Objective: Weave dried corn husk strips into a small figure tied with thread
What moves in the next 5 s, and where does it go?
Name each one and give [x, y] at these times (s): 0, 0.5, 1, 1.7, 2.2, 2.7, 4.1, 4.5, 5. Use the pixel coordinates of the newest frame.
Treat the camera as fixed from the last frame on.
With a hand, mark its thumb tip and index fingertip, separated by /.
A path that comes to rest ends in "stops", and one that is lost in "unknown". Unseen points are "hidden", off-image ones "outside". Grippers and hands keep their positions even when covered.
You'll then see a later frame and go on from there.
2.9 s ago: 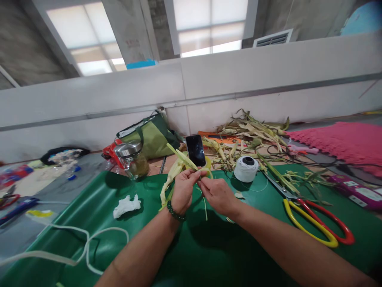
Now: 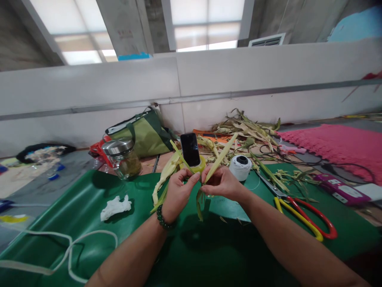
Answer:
knotted corn husk strips: [201, 183] [201, 181] [200, 175] [200, 178] [195, 174] [196, 175] [203, 173] [197, 170] [193, 170]
left hand: [201, 173]/[197, 181] [200, 173]/[196, 181] [204, 174]/[199, 182] [206, 177]/[200, 179] [199, 168]/[195, 177] [202, 175]/[194, 178] [195, 173]/[198, 176] [199, 171]/[200, 170] [194, 167]/[197, 173]
right hand: [199, 191]/[203, 183] [198, 190]/[204, 182] [201, 175]/[201, 179] [198, 184]/[204, 175] [196, 182]/[202, 175] [194, 183]/[202, 177] [206, 175]/[206, 180] [205, 169]/[208, 173] [201, 175]/[203, 177]

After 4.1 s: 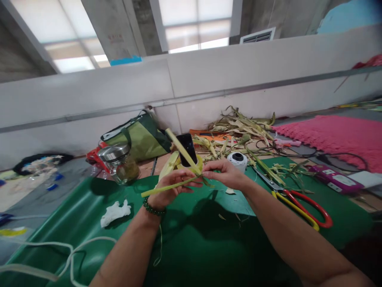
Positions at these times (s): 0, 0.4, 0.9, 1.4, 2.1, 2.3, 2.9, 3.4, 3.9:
knotted corn husk strips: [199, 173] [193, 170] [189, 171] [191, 172] [190, 175] [192, 175] [186, 169] stops
left hand: [191, 173]/[194, 176] [195, 171]/[196, 170] [190, 167]/[194, 173] [195, 168]/[197, 180] [190, 168]/[194, 178] [195, 172]/[196, 177] [193, 166]/[192, 167] [192, 167]/[189, 167] [187, 162]/[191, 167]
right hand: [202, 175]/[202, 179] [200, 169]/[204, 172] [196, 175]/[199, 176] [198, 174]/[199, 177] [200, 178]/[202, 183] [200, 175]/[201, 180] [187, 174]/[187, 178] [184, 182]/[192, 187] [188, 179]/[193, 185]

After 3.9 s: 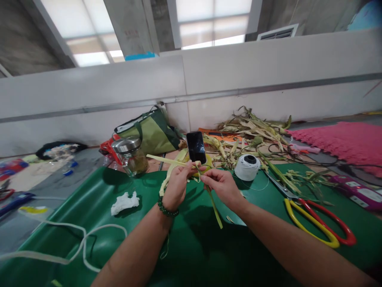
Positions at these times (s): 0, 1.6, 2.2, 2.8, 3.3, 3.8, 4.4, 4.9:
knotted corn husk strips: [197, 167] [203, 175] [202, 168] [197, 176] [204, 175] [200, 171] [202, 172] [205, 175]
left hand: [199, 160]/[202, 165] [210, 174]/[209, 184] [207, 173]/[207, 165] [213, 179]/[213, 175] [211, 175]/[211, 177] [204, 172]/[203, 172] [209, 175]/[206, 176] [210, 174]/[205, 182]
right hand: [199, 177]/[203, 183] [210, 172]/[211, 178] [210, 174]/[207, 178] [195, 188]/[193, 191] [205, 169]/[210, 176] [208, 181]/[200, 178] [204, 173]/[205, 181] [210, 168]/[212, 183]

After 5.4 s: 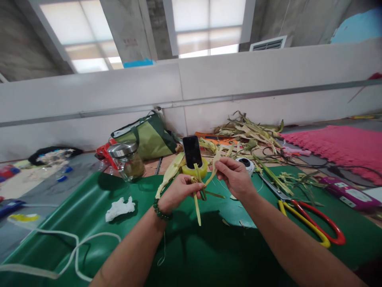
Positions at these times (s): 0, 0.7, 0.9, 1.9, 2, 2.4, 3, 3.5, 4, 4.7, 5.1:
knotted corn husk strips: [199, 183] [196, 188] [197, 187] [201, 185] [201, 186] [199, 185] [201, 181] [201, 185] [219, 199] [210, 185] [201, 174]
left hand: [207, 186]/[201, 194] [199, 196]/[202, 201] [200, 194]/[202, 199] [211, 190]/[207, 196] [211, 191]/[208, 197] [205, 196]/[205, 198] [207, 184]/[201, 194] [200, 186]/[200, 193] unknown
right hand: [214, 163]/[212, 165] [201, 185]/[196, 185] [201, 186]/[196, 182] [204, 186]/[201, 187] [204, 187]/[201, 188] [206, 186]/[203, 187] [205, 179]/[201, 178] [204, 182]/[201, 186] [215, 165]/[206, 164] [227, 150]/[225, 155] [215, 170]/[218, 175]

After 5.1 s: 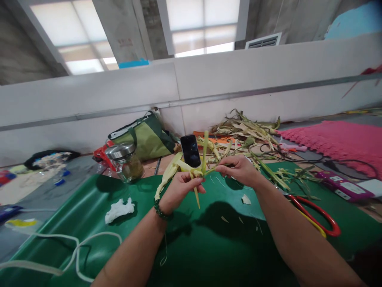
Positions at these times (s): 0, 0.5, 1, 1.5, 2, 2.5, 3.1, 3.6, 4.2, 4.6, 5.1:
knotted corn husk strips: [199, 173] [193, 168] [182, 163] [202, 177] [194, 184] [201, 186] [205, 181] [200, 180] [198, 176] [195, 171] [193, 170]
left hand: [206, 179]/[204, 187] [198, 168]/[197, 172] [187, 162]/[188, 165] [210, 182]/[208, 181] [207, 185]/[203, 192] [211, 189]/[208, 196] [214, 183]/[209, 194] [208, 179]/[201, 179] [204, 177]/[199, 183] [197, 171]/[199, 172] [196, 172]/[197, 172]
right hand: [213, 168]/[216, 173] [218, 156]/[221, 161] [197, 187]/[209, 199] [202, 174]/[205, 178] [197, 187]/[195, 177] [204, 181]/[198, 177] [204, 168]/[214, 177] [207, 179]/[216, 188] [205, 180]/[210, 187] [193, 183]/[199, 192] [198, 177]/[204, 188]

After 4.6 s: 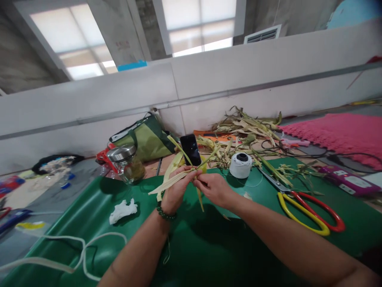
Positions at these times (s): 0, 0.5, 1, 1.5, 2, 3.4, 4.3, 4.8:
knotted corn husk strips: [195, 171] [193, 169] [191, 173] [203, 180] [200, 163] [199, 176] [192, 174] [202, 179]
left hand: [197, 170]/[199, 171] [196, 171]/[197, 172] [196, 171]/[194, 174] [208, 183]/[206, 182] [199, 185]/[207, 162] [206, 176]/[201, 177] [199, 173]/[195, 177] [211, 184]/[207, 184]
right hand: [193, 182]/[200, 191] [198, 177]/[205, 187] [199, 181]/[205, 187] [202, 169]/[205, 178] [198, 174]/[197, 178] [204, 179]/[206, 185] [204, 177]/[209, 186] [200, 172]/[208, 180]

